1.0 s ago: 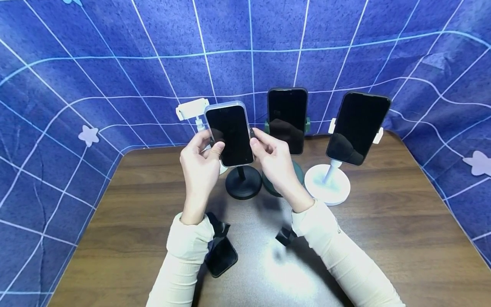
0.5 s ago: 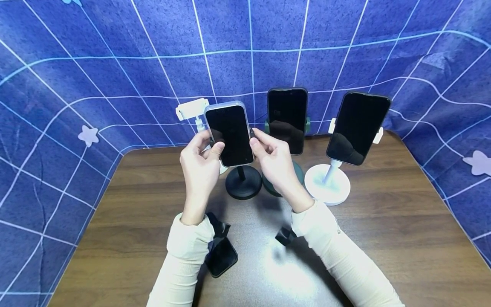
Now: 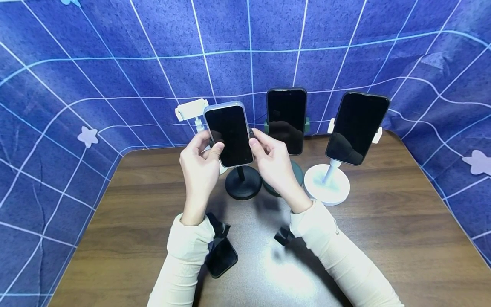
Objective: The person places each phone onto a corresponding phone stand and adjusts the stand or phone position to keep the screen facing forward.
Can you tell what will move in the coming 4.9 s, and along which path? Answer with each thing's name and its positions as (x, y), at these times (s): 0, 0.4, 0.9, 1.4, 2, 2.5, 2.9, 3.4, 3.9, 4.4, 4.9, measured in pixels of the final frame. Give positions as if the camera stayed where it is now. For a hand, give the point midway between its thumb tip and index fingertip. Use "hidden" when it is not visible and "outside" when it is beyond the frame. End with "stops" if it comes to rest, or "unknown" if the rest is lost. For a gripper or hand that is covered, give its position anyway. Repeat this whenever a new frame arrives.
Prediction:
left hand: (214, 138) (215, 138) (215, 138) (216, 139) (216, 137) (216, 137) (218, 142) (225, 162) (212, 177) (193, 161) (197, 144)
right hand: (247, 134) (244, 134) (246, 134) (246, 134) (244, 137) (245, 135) (243, 145) (243, 164) (225, 186) (211, 184) (207, 176)

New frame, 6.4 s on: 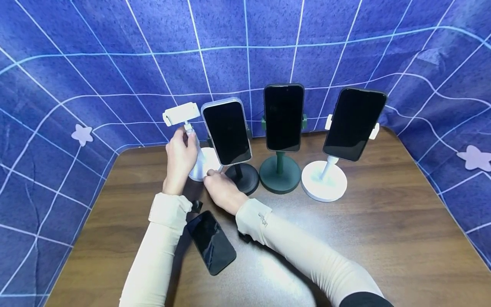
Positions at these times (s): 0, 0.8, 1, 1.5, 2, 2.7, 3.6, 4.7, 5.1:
white phone stand: (193, 138) (186, 153) (186, 156) (186, 163) (187, 167) (189, 170) (188, 175) stops
left hand: (187, 132) (180, 147) (180, 151) (181, 158) (183, 164) (183, 168) (182, 173) (185, 190) (190, 206)
right hand: (204, 183) (205, 191) (206, 193) (206, 199) (208, 203) (211, 207) (210, 212) (212, 218) (221, 232)

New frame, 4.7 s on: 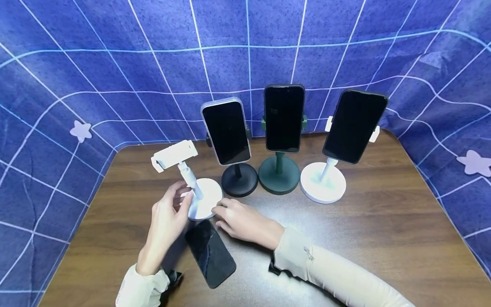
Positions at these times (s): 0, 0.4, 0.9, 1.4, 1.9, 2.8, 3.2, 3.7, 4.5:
black phone: (210, 253) (210, 253) (210, 253) (211, 253) (213, 253) (216, 237) (224, 224) (230, 208) (258, 172)
left hand: (184, 189) (189, 206) (187, 216) (188, 227) (187, 232) (191, 216) (193, 204) (198, 184) (242, 169)
right hand: (210, 218) (219, 232) (224, 251) (223, 264) (223, 264) (218, 249) (218, 235) (223, 221) (254, 189)

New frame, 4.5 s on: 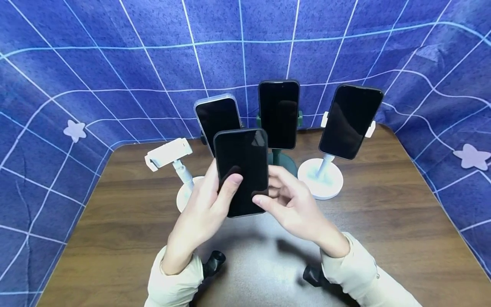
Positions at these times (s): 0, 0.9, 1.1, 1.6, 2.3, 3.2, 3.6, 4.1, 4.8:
black phone: (242, 172) (258, 161) (257, 163) (252, 166) (250, 166) (252, 165) (256, 166) stops
left hand: (236, 167) (250, 185) (249, 187) (244, 191) (243, 189) (242, 191) (246, 193) (247, 191) (249, 188)
right hand: (249, 187) (264, 175) (264, 176) (259, 175) (258, 176) (258, 175) (261, 179) stops

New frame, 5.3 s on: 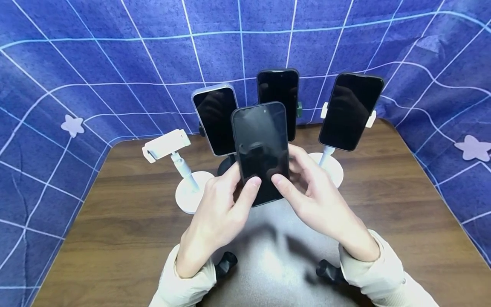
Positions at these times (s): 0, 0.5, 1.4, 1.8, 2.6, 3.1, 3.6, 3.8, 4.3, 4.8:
black phone: (262, 153) (255, 147) (249, 144) (251, 142) (242, 152) (246, 156) (248, 158) (247, 157) (243, 158) (220, 151)
left hand: (253, 176) (243, 174) (239, 164) (222, 151) (221, 152) (223, 155) (225, 156) (223, 153) (205, 143) (170, 152)
right hand: (266, 164) (259, 169) (263, 174) (264, 171) (258, 178) (260, 172) (258, 176) (258, 175) (252, 174) (228, 166)

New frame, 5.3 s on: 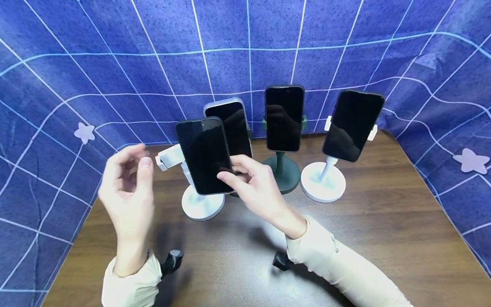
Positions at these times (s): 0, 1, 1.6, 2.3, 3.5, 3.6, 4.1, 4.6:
white phone stand: (188, 173) (188, 173) (188, 173) (188, 173) (188, 173) (207, 181) stops
black phone: (206, 156) (182, 157) (176, 156) stops
left hand: (143, 153) (162, 152) (160, 152) (160, 159) (158, 155) stops
right hand: (215, 170) (193, 170) (189, 170) (188, 164) (188, 152) (188, 154) (188, 155) (191, 158)

